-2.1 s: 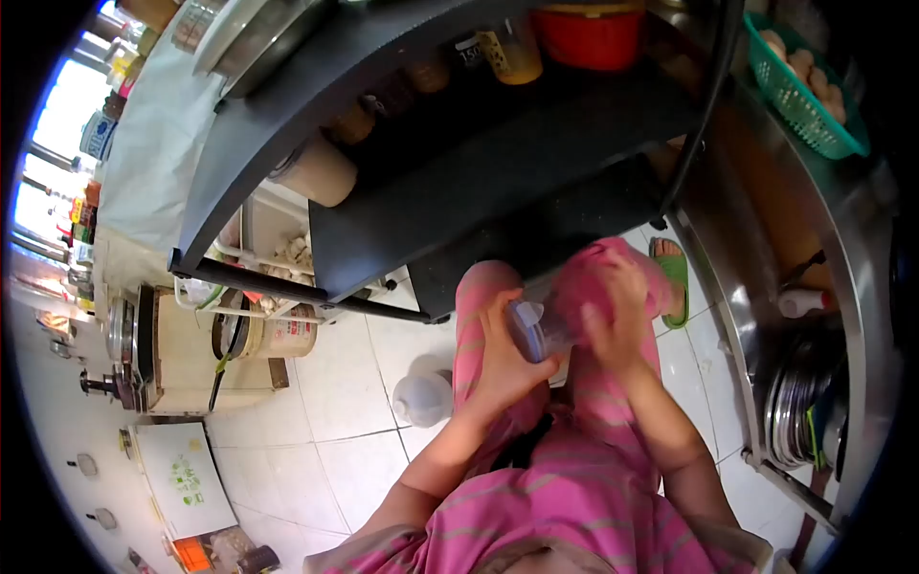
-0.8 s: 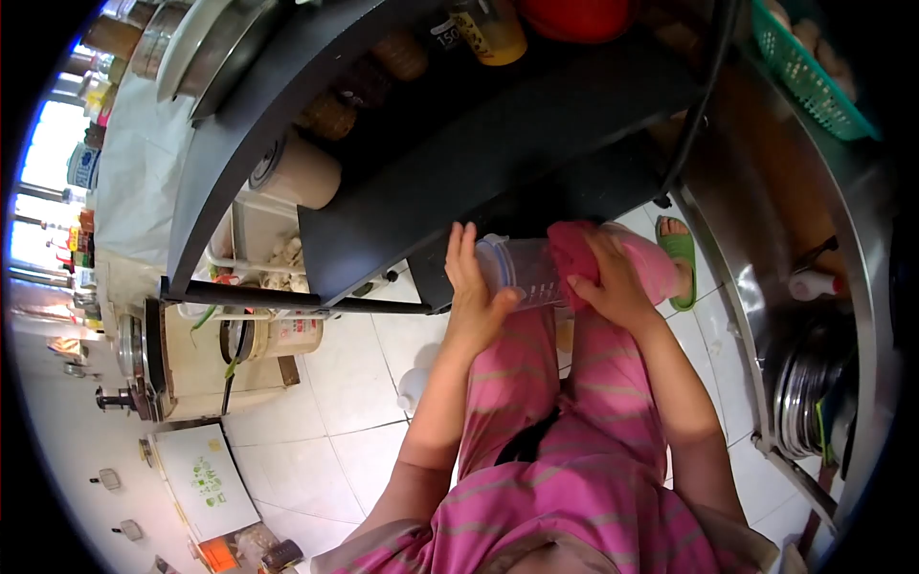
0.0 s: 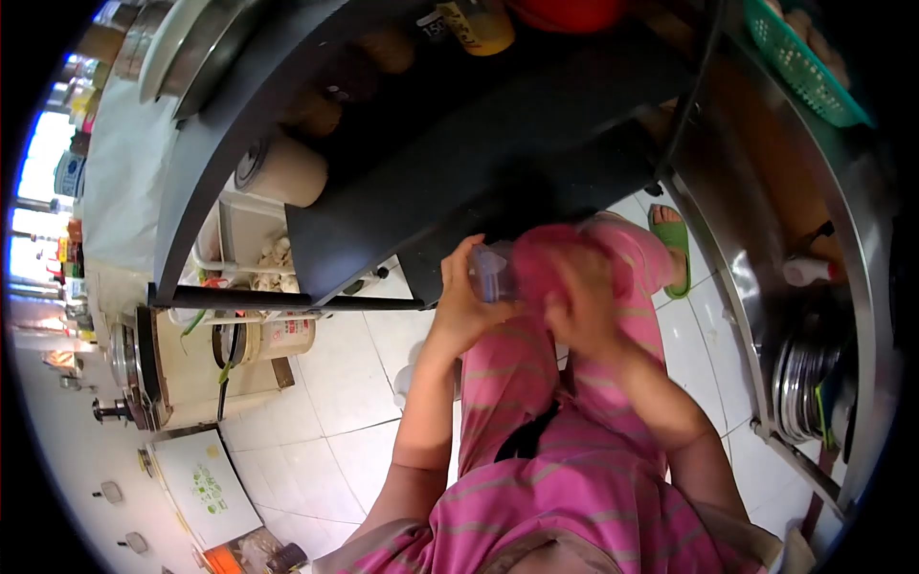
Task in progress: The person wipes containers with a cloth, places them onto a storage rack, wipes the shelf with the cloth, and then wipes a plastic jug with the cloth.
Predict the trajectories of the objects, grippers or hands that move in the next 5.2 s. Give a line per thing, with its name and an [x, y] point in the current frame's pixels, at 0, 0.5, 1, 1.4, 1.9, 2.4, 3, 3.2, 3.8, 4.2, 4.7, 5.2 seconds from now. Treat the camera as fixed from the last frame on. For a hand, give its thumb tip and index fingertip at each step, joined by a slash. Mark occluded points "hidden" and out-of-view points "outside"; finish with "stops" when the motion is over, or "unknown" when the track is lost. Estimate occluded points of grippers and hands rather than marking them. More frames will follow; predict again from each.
clear container with blue-rimmed lid: [503, 273] [528, 273] [520, 271] [523, 277] [525, 264] [501, 260] [498, 265] [522, 268] [524, 268] [525, 251] [516, 253] [501, 272]
pink cloth: [546, 261] [573, 256] [564, 242] [565, 260] [559, 242] [529, 238] [522, 241] [570, 243] [570, 256] [573, 239] [575, 243] [577, 261]
left hand: [514, 308]/[479, 237] [514, 311]/[504, 219] [523, 301]/[484, 224] [509, 319]/[490, 225] [520, 305]/[497, 216] [518, 300]/[480, 221] [501, 306]/[485, 214] [506, 305]/[486, 213] [519, 315]/[491, 212] [522, 283]/[479, 205] [510, 289]/[465, 226] [487, 319]/[417, 240]
right hand: [556, 291]/[551, 245] [576, 283]/[570, 235] [563, 254]/[568, 221] [566, 285]/[566, 239] [562, 257]/[566, 213] [533, 256]/[538, 214] [525, 272]/[518, 227] [563, 253]/[573, 218] [564, 277]/[572, 235] [565, 256]/[567, 209] [575, 271]/[571, 230] [577, 240]/[569, 219]

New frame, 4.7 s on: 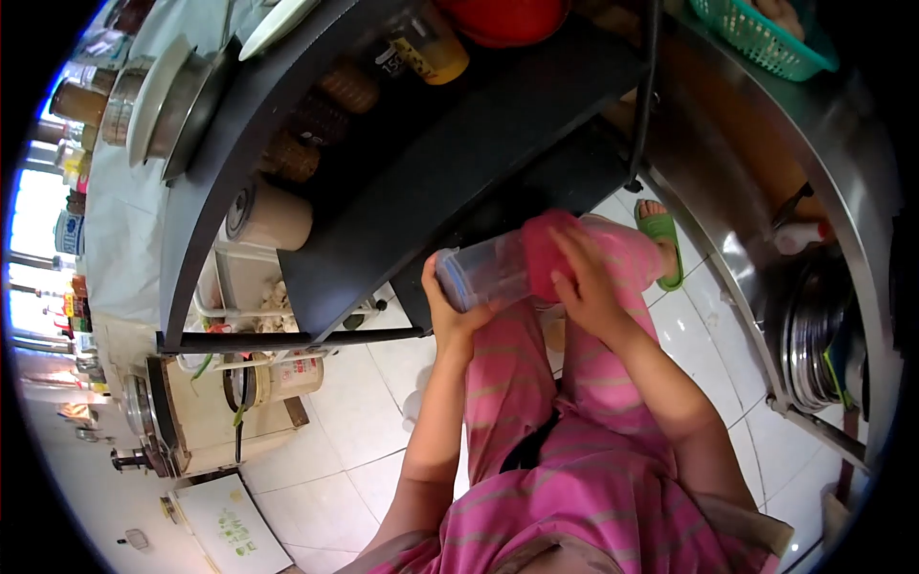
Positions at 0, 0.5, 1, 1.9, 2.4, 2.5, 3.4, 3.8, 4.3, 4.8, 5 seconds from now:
clear container with blue-rimmed lid: [488, 271] [470, 291] [341, 201] [364, 103] [391, 67] [393, 66] [457, 33] [457, 33] [457, 33] [457, 33] [397, 71]
pink cloth: [547, 253] [551, 270] [535, 264] [557, 283] [551, 273] [550, 270] [566, 267] [576, 260] [589, 255] [582, 264] [578, 267]
clear jar with yellow contents: [429, 47] [429, 47] [429, 47] [429, 47] [429, 47] [429, 47] [437, 50] [455, 47] [593, 17] [591, 4] [591, 4]
left hand: [491, 306]/[442, 252] [467, 337]/[390, 271] [350, 209]/[298, 168] [399, 131]/[327, 130] [405, 100]/[340, 91] [402, 101]/[338, 92] [435, 14]/outside [464, 21]/outside outside [533, 34]/[481, 10] [399, 94]/[348, 110]
right hand: [552, 280]/[540, 241] [546, 249]/[539, 231] [533, 253]/[536, 223] [549, 279]/[549, 251] [547, 277]/[547, 244] [546, 274]/[546, 242] [559, 272]/[562, 236] [572, 268]/[573, 229] [585, 262]/[586, 224] [576, 270]/[579, 230] [572, 275]/[572, 235]

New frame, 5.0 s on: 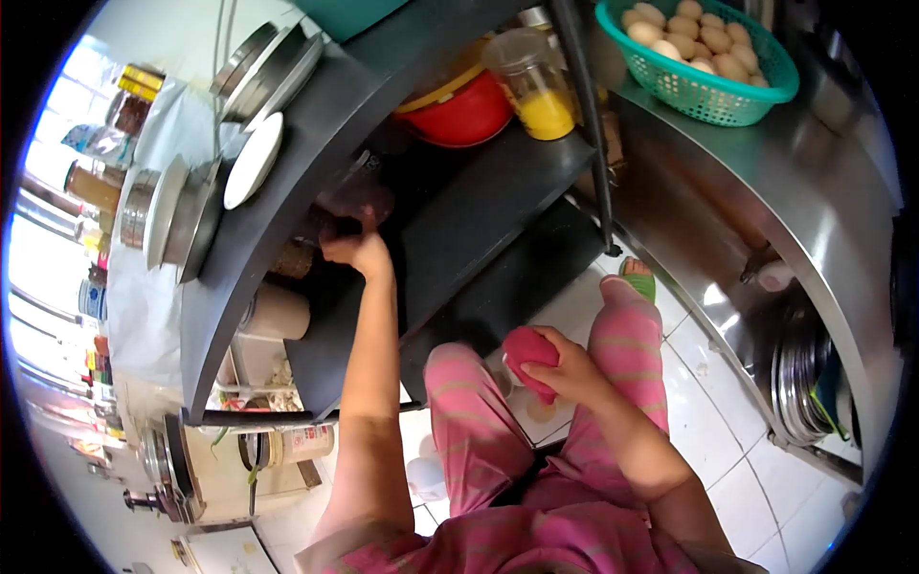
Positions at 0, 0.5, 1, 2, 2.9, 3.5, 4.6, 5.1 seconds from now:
clear container with blue-rimmed lid: [359, 197] [377, 182] [375, 222] [428, 149] [405, 160] [387, 172] stops
pink cloth: [530, 359] [528, 357] [521, 366] [525, 359] [511, 361] [543, 355] [559, 340] [570, 346]
tall white-filled jar with orange and blue label: hidden hidden hidden hidden hidden [498, 371] [527, 363] [456, 401]
left hand: [370, 206]/[328, 223] [397, 185]/[343, 184] [415, 243]/[360, 221] [466, 167]/[397, 161] [393, 160]/[364, 159] [483, 341]/[486, 335] [525, 381]/[518, 339] [449, 447]/[398, 394]
right hand: [522, 368]/[526, 329] [519, 365]/[524, 328] [513, 369]/[514, 335] [517, 362]/[520, 327] [503, 366]/[507, 332] [543, 352]/[547, 323] [567, 323]/[570, 302] [601, 354]/[597, 303]

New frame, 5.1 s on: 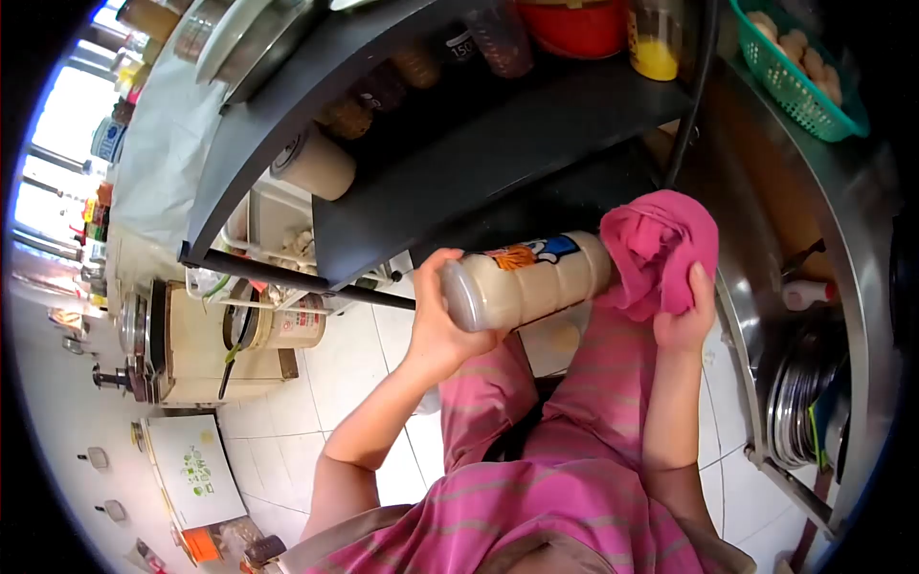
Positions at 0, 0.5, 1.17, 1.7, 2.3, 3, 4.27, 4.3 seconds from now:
pink cloth: [658, 251] [510, 276] [554, 247] [545, 251] [549, 252] [507, 288] [539, 267] [552, 266]
tall white-filled jar with orange and blue label: [527, 280] [503, 307] [520, 291] [515, 289] [521, 297] [483, 319] [516, 308] [519, 306]
left hand: [504, 333]/[463, 258] [499, 339]/[459, 287] [501, 331]/[466, 271] [501, 331]/[466, 262] [490, 337]/[479, 267] [502, 347]/[469, 277] [473, 334]/[493, 315] [472, 334]/[494, 311]
right hand: [693, 261]/[686, 221] [513, 277]/[515, 254] [549, 241]/[554, 233] [545, 250]/[549, 233] [543, 246]/[548, 236] [500, 305]/[494, 267] [544, 274]/[549, 259] [550, 271]/[555, 257]

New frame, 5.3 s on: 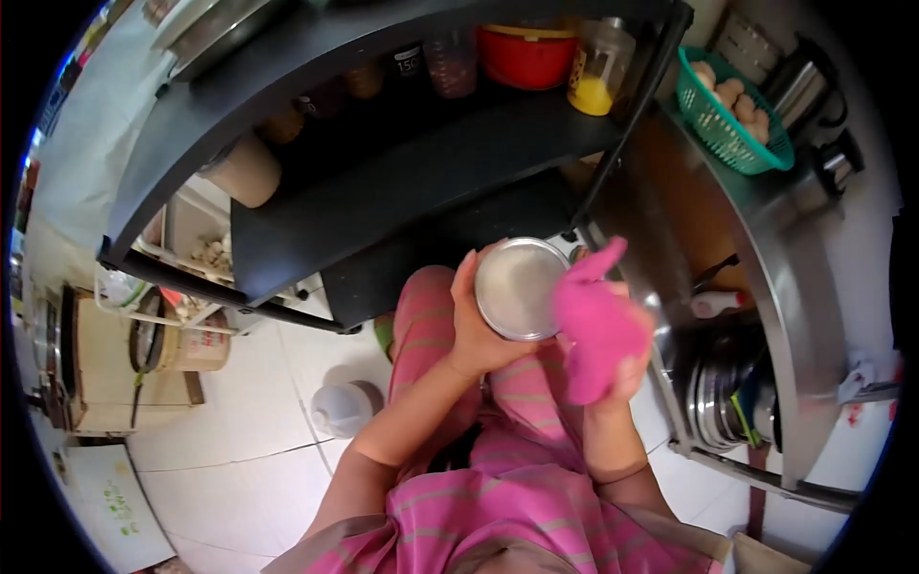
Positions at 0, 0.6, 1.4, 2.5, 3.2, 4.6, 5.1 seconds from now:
pink cloth: [599, 323] [597, 291] [580, 322] hidden [497, 167] [506, 203] [482, 137]
tall white-filled jar with orange and blue label: [520, 290] [506, 309] [548, 261] [563, 300] [427, 120] [464, 83] [406, 111]
left hand: [544, 329]/[484, 248] [573, 342]/[516, 260] [580, 308]/[514, 254] [567, 348]/[558, 264] [477, 163]/[383, 124] [477, 120]/[421, 76] [427, 94]/[430, 96]
right hand: [575, 343]/[593, 286] [588, 298]/[595, 273] [581, 304]/[566, 281] [593, 321]/[575, 306] [496, 156]/[494, 140] [516, 186]/[512, 179] [493, 116]/[482, 108]

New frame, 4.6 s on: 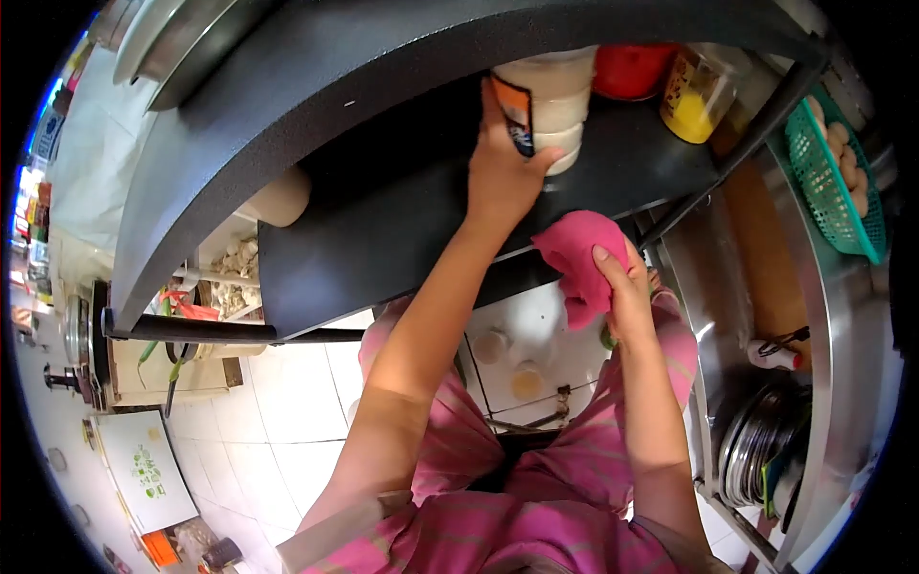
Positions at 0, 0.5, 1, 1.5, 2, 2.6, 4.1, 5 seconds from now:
pink cloth: [582, 258] [555, 187] [297, 230] [299, 241] [293, 228] [290, 221] [296, 234] [296, 234]
tall white-filled jar with orange and blue label: [543, 106] [458, 158] stops
cream-white canister: [279, 198] [279, 198] [279, 198] [279, 198] [279, 198] [279, 198] hidden [436, 108]
left hand: [555, 148]/[480, 81] [489, 124]/[493, 111] [299, 228]/[288, 214] [287, 229]/[275, 218] [299, 229]/[288, 221] [311, 226]/[300, 213] [245, 257]/[197, 268] [263, 248]/[202, 262]
right hand: [598, 245]/[592, 229] [583, 167]/[567, 145] [375, 86]/[395, 54] [433, 9]/outside [445, 5]/outside outside [247, 182]/[250, 150] [382, 65]/[419, 18]

